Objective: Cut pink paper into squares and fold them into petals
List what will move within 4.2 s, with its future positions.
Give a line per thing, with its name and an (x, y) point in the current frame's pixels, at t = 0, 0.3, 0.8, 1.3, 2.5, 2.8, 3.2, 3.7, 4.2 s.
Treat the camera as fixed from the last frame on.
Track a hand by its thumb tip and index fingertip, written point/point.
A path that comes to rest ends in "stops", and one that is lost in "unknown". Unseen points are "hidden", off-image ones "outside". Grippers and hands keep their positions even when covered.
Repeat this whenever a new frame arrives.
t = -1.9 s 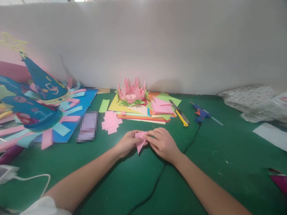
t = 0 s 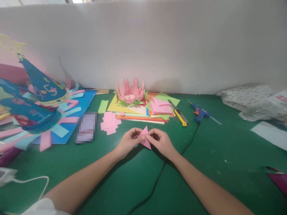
folded pink paper triangle: (145, 138) (143, 141) (144, 140) (144, 138) (139, 131) stops
left hand: (146, 137)/(143, 134) (146, 135)/(144, 137) (144, 133)/(140, 131) (144, 134)/(139, 130) (141, 129)/(139, 128) (141, 128)/(138, 128) (141, 129)/(135, 127) (140, 131)/(137, 129) (140, 134)/(142, 130)
right hand: (146, 136)/(148, 138) (146, 139)/(146, 142) (145, 138)/(147, 140) (146, 136)/(147, 137) (149, 134)/(147, 132) (148, 134)/(147, 133) (146, 137)/(146, 136) (144, 138)/(144, 138) (144, 138)/(144, 138)

